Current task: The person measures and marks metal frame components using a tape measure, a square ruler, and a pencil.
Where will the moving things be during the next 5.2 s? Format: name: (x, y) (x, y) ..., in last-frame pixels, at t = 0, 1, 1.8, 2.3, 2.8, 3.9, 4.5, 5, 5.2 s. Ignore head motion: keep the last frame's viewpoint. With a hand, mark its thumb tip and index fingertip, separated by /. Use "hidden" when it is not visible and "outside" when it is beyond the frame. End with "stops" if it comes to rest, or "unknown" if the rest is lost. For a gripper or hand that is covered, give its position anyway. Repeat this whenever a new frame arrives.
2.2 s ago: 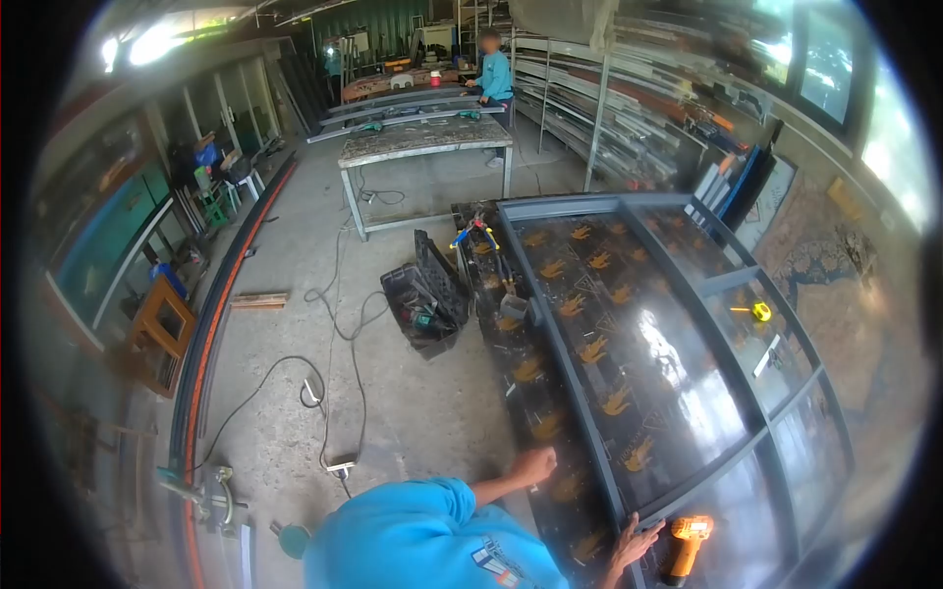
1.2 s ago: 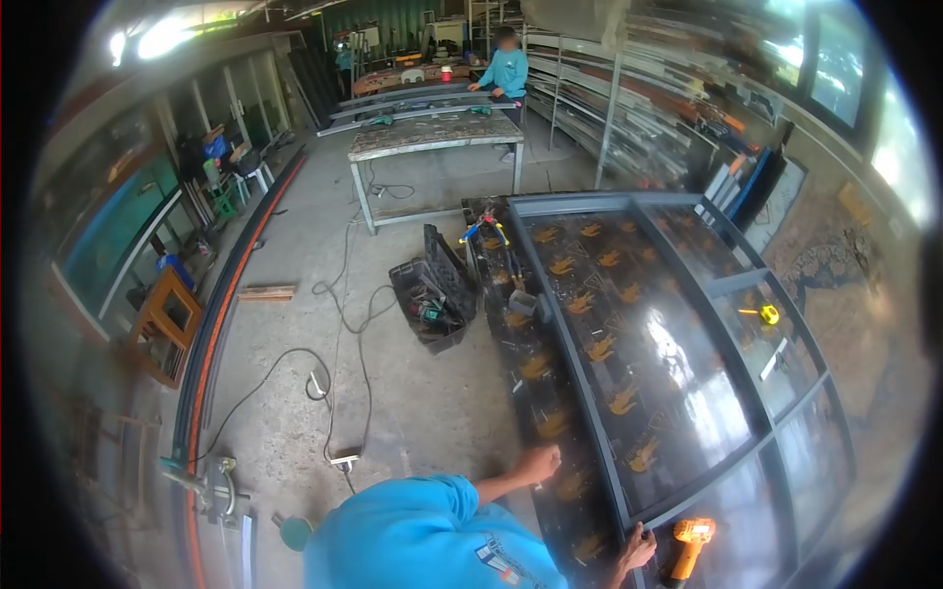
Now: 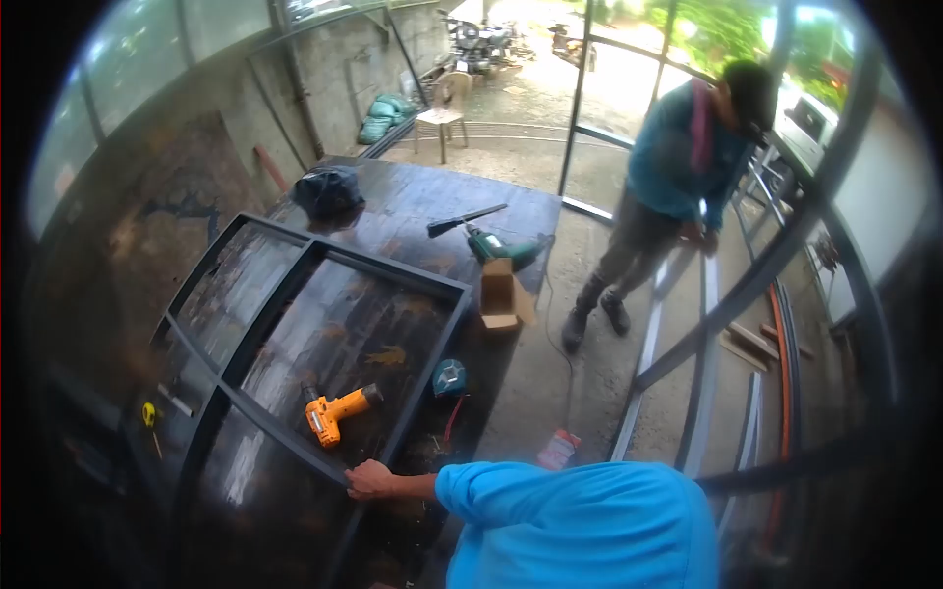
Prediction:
left hand: (374, 583)/outside outside outside unknown
right hand: (350, 492)/(359, 480) (325, 573)/(302, 559) outside unknown

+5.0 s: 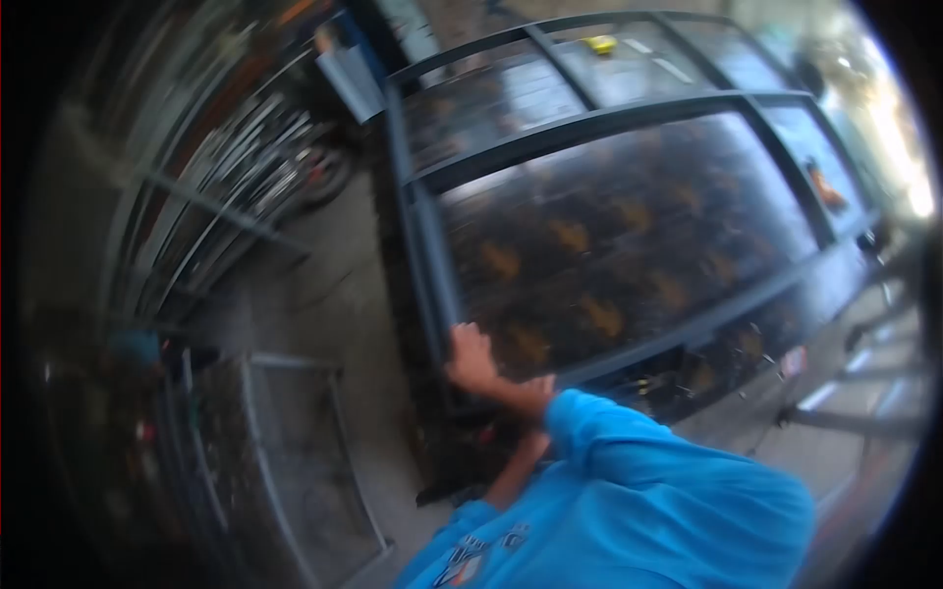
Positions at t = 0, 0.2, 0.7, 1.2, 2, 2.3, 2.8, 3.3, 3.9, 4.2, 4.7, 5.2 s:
dark gray metal crossbar: (441, 286) (441, 286) (454, 290) (448, 285) (454, 288) (458, 288) (457, 289) (460, 306) (458, 280) (457, 292) (443, 284) (443, 284)
left hand: (552, 424)/(545, 414) (521, 404)/(519, 400) (407, 192)/(404, 176) (405, 187)/(407, 170) (408, 184)/(406, 173) (407, 185)/(406, 175) (436, 210)/(412, 198) unknown
right hand: (452, 363)/(456, 329) (444, 337)/(452, 305) (409, 208)/(421, 187) (419, 218)/(425, 189) (423, 217)/(427, 189) (422, 214)/(427, 189) (448, 181)/(438, 160) unknown

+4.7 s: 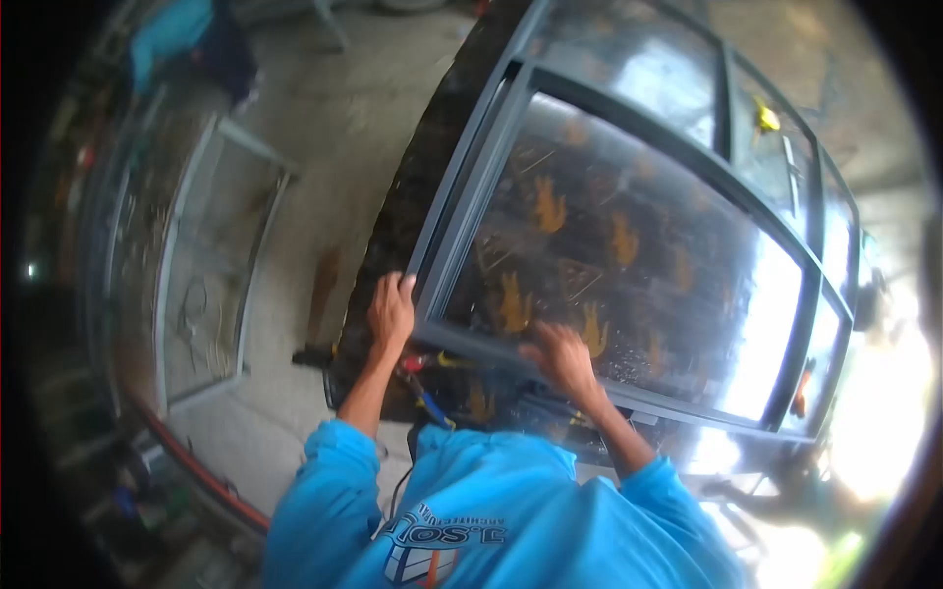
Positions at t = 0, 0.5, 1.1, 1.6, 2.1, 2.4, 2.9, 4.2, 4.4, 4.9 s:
dark gray metal crossbar: (476, 191) (476, 191) (476, 191) (476, 191) (476, 191) (486, 178) (489, 165) (490, 161) (493, 163) (491, 171)
left hand: (410, 280)/(402, 275) (443, 306)/(424, 274) (441, 286)/(420, 267) (434, 291)/(420, 267) (474, 245)/(455, 201) (529, 108)/(508, 74) (532, 91)/(516, 71) (519, 99)/(513, 71) (517, 101)/(512, 74) (496, 143)/(493, 111)
right hand: (527, 349)/(540, 323) (553, 368)/(564, 367) (521, 379)/(537, 377) (663, 368)/(668, 367) (642, 288)/(662, 282) (572, 106)/(587, 84) (549, 82)/(562, 70) (540, 68)/(558, 70) (539, 69)/(558, 73) (539, 48)/(557, 67)

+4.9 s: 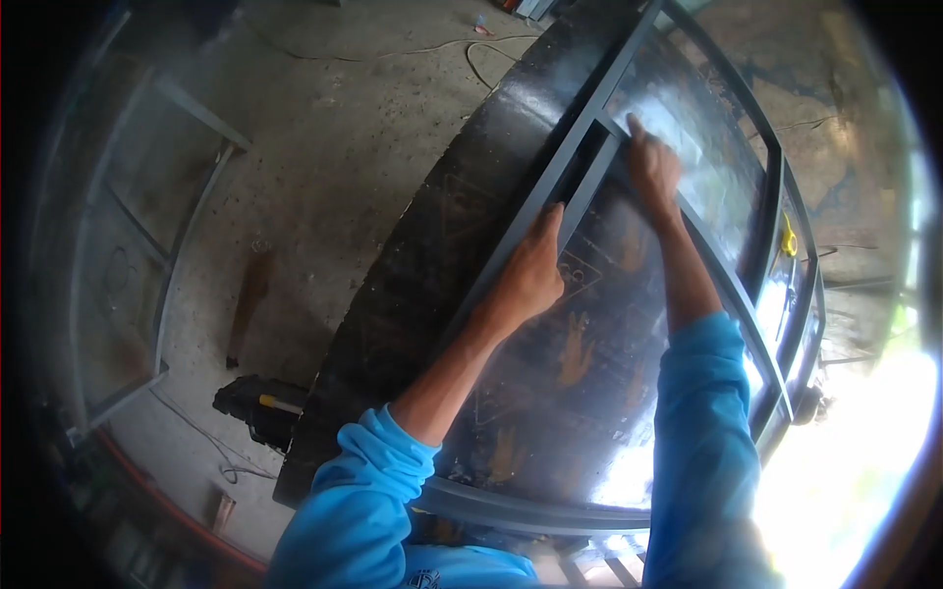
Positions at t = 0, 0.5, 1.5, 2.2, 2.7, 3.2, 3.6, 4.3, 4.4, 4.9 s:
dark gray metal crossbar: (519, 292) (521, 293) (503, 289) (472, 353) (472, 353) (497, 344) (505, 351) (526, 325) (531, 338) (503, 315)
left hand: (544, 261)/(554, 205) (558, 263)/(560, 204) (562, 195)/(542, 180) unknown
right hand: (638, 120)/(640, 147) (637, 120)/(639, 137) (591, 159)/(613, 160) unknown

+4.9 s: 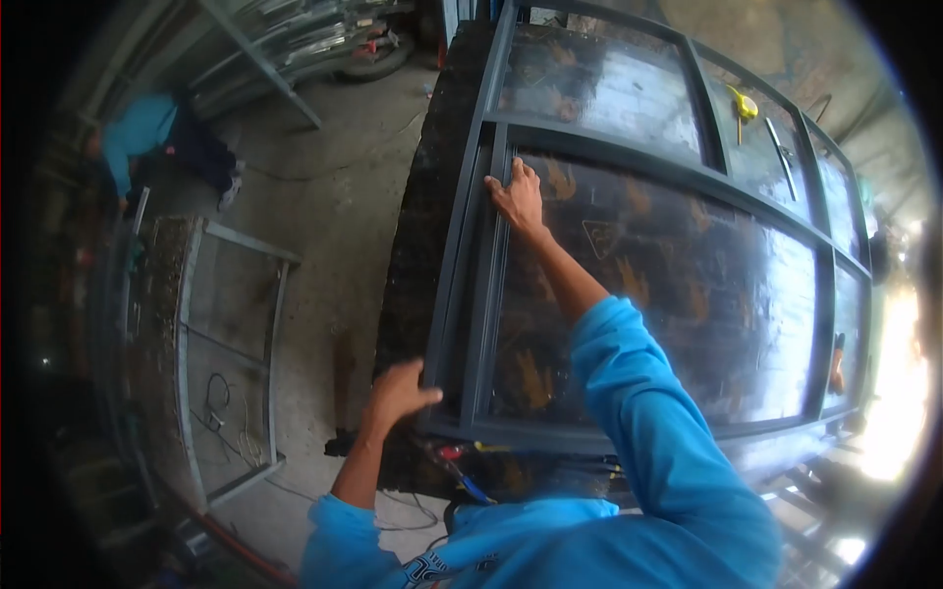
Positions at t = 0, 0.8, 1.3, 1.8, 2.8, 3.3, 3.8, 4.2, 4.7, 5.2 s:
dark gray metal crossbar: (488, 272) (499, 262) (503, 257) (508, 301) (571, 297) (721, 344) (717, 316) stops
left hand: (436, 382)/(419, 352) (490, 128)/(469, 96) (444, 331)/(425, 297) (425, 408)/(413, 379) (435, 396)/(413, 368) unknown
right hand: (488, 179)/(516, 162) (514, 157)/(533, 139) (499, 314)/(503, 273) (499, 413)/(495, 410) (591, 340)/(601, 286) (727, 384)/(741, 350) (724, 348)/(739, 318) stops

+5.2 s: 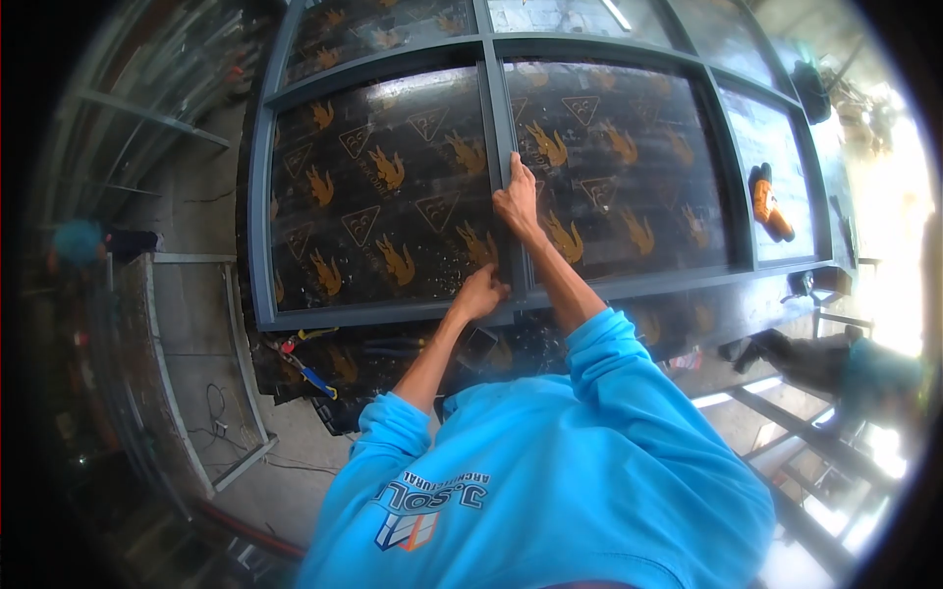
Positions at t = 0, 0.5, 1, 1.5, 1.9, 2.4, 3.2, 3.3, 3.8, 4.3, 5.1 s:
left hand: (507, 291)/(496, 273) (504, 287)/(496, 270) (502, 292)/(494, 278) (523, 333)/(494, 301) (525, 332)/(495, 301) (509, 314)/(500, 295) (536, 317)/(522, 301) (496, 263)/(483, 249) (467, 78)/(461, 67) (479, 68)/(477, 56) (479, 68)/(476, 57)
right hand: (503, 190)/(512, 154) (505, 191)/(517, 154) (534, 267)/(537, 260) (525, 267)/(527, 265) (526, 267)/(532, 264) (527, 267)/(536, 260) (585, 286)/(596, 268) (574, 245)/(588, 226) (481, 76)/(506, 67) (483, 75)/(493, 49) (481, 75)/(494, 50)

